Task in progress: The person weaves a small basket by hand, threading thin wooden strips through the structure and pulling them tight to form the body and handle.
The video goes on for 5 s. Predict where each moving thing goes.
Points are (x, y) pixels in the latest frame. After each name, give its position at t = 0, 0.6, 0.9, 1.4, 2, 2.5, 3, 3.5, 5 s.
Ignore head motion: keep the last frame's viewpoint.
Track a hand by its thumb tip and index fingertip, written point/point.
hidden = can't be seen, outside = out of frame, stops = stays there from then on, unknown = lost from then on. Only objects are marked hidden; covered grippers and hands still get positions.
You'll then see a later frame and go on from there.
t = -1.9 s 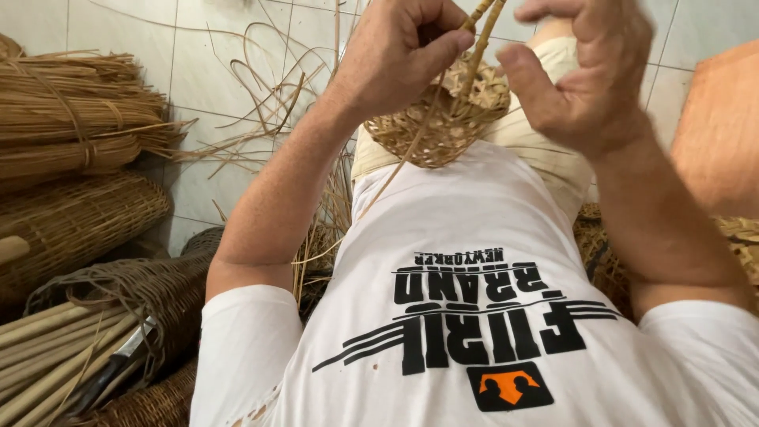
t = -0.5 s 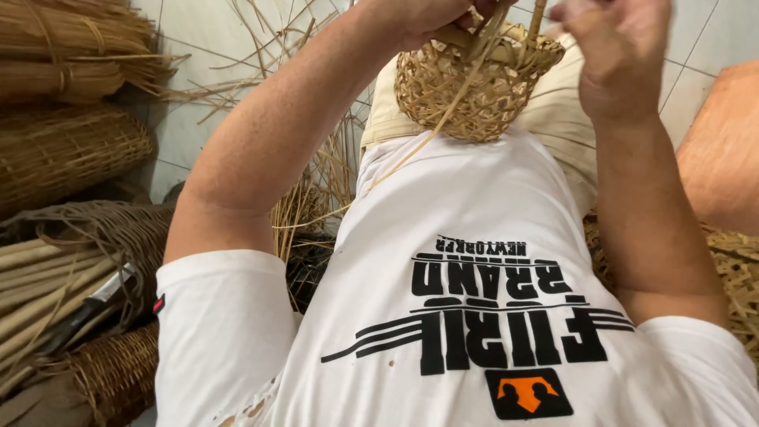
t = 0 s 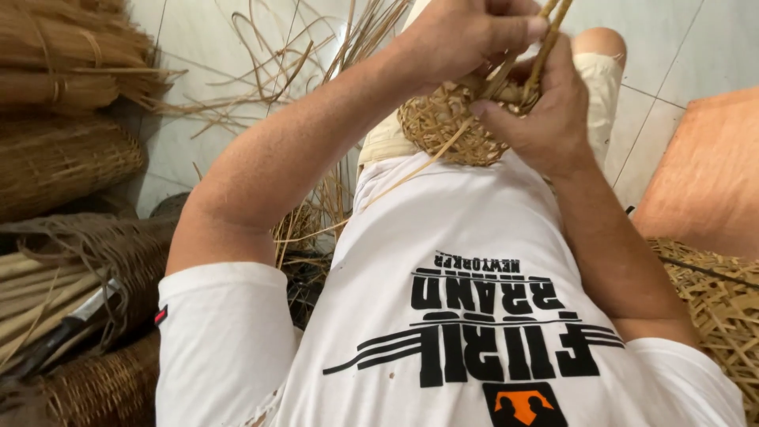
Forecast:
small woven basket with long cane handle: (463, 116) (474, 116) (473, 118) (474, 116) (483, 119) (487, 115) (479, 119) (488, 121) (498, 107)
long thin weaving strip: (403, 178) (427, 175) (429, 178) (470, 217) (490, 239) (481, 230) (487, 230) (490, 234) (477, 230)
left hand: (543, 28)/(535, 46) (535, 46)/(529, 52) (536, 46)/(528, 50) (530, 50)/(516, 59) (537, 60)/(523, 69) (541, 40)/(528, 55) (539, 41)/(524, 61) (546, 55)/(529, 67) (512, 93)/(498, 105)
right hand: (473, 99)/(520, 51) (551, 77)/(554, 79) (469, 130)/(466, 130) (538, 153)/(531, 141) (588, 50)/(548, 48) (560, 27)/(547, 42) (517, 92)/(530, 66) (548, 41)/(541, 47) (537, 48)/(535, 63)

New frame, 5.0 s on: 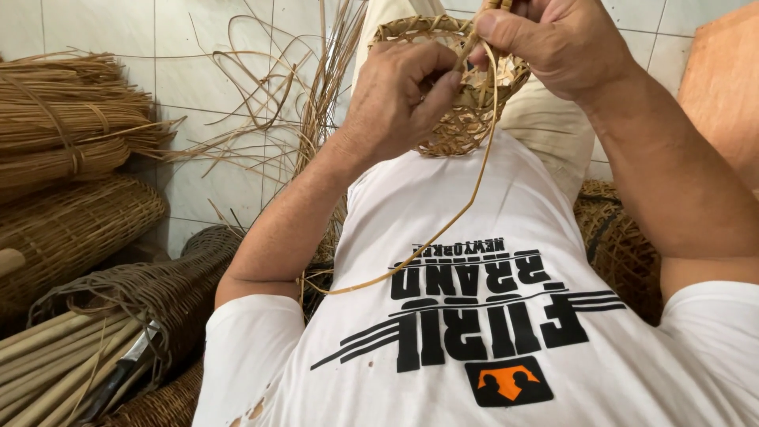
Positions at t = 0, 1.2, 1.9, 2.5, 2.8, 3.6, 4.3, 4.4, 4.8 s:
small woven basket with long cane handle: (451, 90) (462, 85) (478, 85) (497, 80) (502, 79) (440, 98) stops
long thin weaving strip: (457, 218) (460, 219) (437, 210) (362, 151) (405, 180) (420, 190) (429, 204) (428, 204) (424, 197)
left hand: (458, 74)/(449, 88) (473, 59)/(486, 41) (484, 63)/(495, 79) (528, 87)/(492, 104) (536, 67)/(519, 91) (526, 40)/(501, 49) (528, 51)/(511, 70) (526, 55)/(513, 73) (528, 52)/(505, 72)
right hand: (476, 22)/(478, 37) (540, 59)/(537, 32) (511, 43)/(506, 79) (493, 78)/(501, 40) (535, 65)/(518, 62) (537, 58)/(510, 60) (514, 97)/(488, 93) (519, 88)/(527, 105) (533, 87)/(534, 93)

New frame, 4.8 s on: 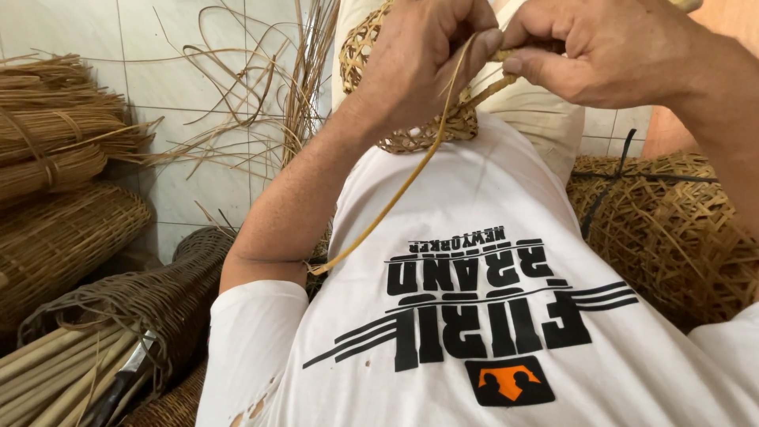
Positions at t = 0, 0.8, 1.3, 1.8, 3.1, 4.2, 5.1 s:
small woven basket with long cane handle: (410, 81) (422, 75) (412, 69) (426, 67) (415, 60) (418, 82) (420, 69)
long thin weaving strip: (406, 187) (432, 163) outside outside outside (456, 22) (456, 10)
left hand: (501, 27)/(480, 51) (392, 62)/(400, 31) (316, 116)/(308, 57) (442, 6)/outside outside (451, 115)/(428, 81) (460, 82)/(457, 71)
right hand: (511, 65)/(512, 71) (511, 55)/(516, 68) (493, 44)/(494, 61) (496, 50)/(522, 65) (506, 55)/(546, 62) (478, 62)/(508, 75) (492, 72)/(492, 83)

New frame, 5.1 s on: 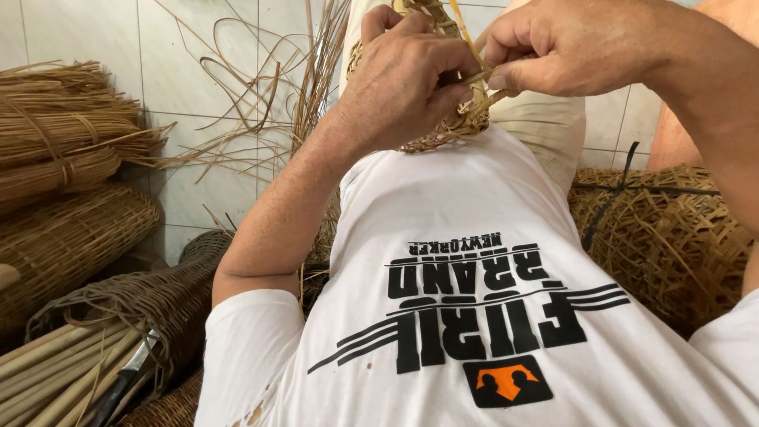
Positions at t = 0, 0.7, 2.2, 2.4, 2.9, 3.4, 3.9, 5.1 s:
long thin weaving strip: (463, 26) (461, 23) (477, 42) (480, 47) (488, 51) (488, 44) (482, 45) hidden
left hand: (465, 94)/(463, 84) (489, 62)/(464, 73) (490, 59)/(472, 55) (489, 96)/(453, 94) (483, 87)/(473, 94) (487, 96)/(492, 54) (481, 91)/(498, 67) (468, 78)/(480, 72)
right hand: (496, 85)/(497, 96) (493, 83)/(506, 89) (492, 89)/(493, 90) (491, 85)/(497, 93) (499, 88)/(506, 96) (501, 91)/(512, 97) (502, 90)/(523, 90) (516, 114)/(523, 115)

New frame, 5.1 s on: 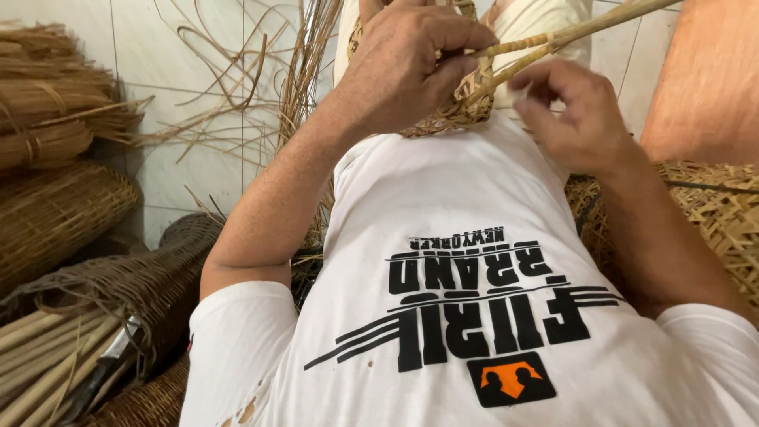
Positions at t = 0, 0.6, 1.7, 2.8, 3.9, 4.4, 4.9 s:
small woven basket with long cane handle: (427, 69) (428, 62) (417, 63) (383, 82) (277, 9) (284, 10) outside
long thin weaving strip: hidden (603, 20) (591, 26) outside outside outside outside
left hand: (479, 56)/(492, 51) (462, 48)/(468, 47) (455, 51)/(469, 33) (365, 56)/(366, 30) outside outside outside
right hand: (522, 99)/(529, 100) (483, 63)/(465, 54) (457, 56)/(456, 66) outside (488, 10)/(491, 10) (561, 15)/(524, 42) (545, 90)/(529, 95)

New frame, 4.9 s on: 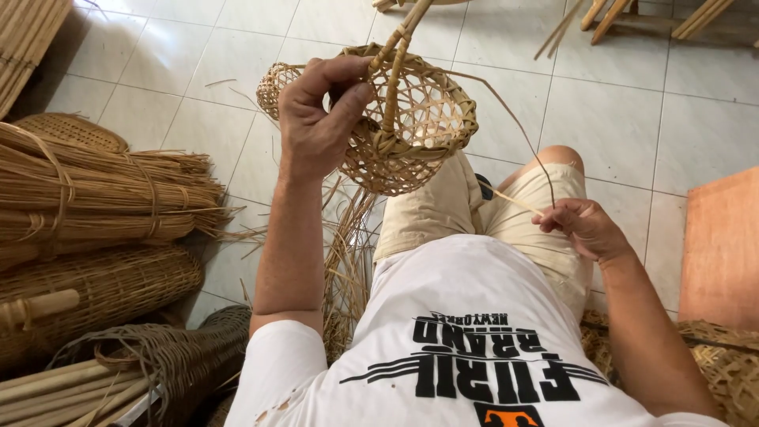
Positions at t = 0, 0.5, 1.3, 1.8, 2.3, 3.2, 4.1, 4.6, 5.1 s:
small woven basket with long cane handle: (403, 119) (423, 115) (456, 119) (442, 135) (428, 134) (437, 173) (435, 173) (437, 172) (434, 151)
long thin weaving strip: (522, 133) (546, 84) (546, 91) (533, 37) (493, 39) (466, 120) (478, 107) (493, 96) (493, 113)
left hand: (366, 89)/(366, 66) (395, 89)/(401, 70) (458, 101)/(471, 83) (466, 115)/(475, 103) (472, 132)/(482, 122) (467, 155)/(473, 146) (476, 161)/(480, 154) (482, 165)/(487, 158) (488, 165)/(496, 157)
right hand: (557, 212)/(545, 217) (560, 193)/(552, 174) (587, 77)/(597, 76) (525, 100)/(502, 112) (478, 143)/(483, 144) (455, 155)/(451, 174) (480, 168)/(487, 165) (509, 153)/(500, 161) (505, 166)/(502, 167)

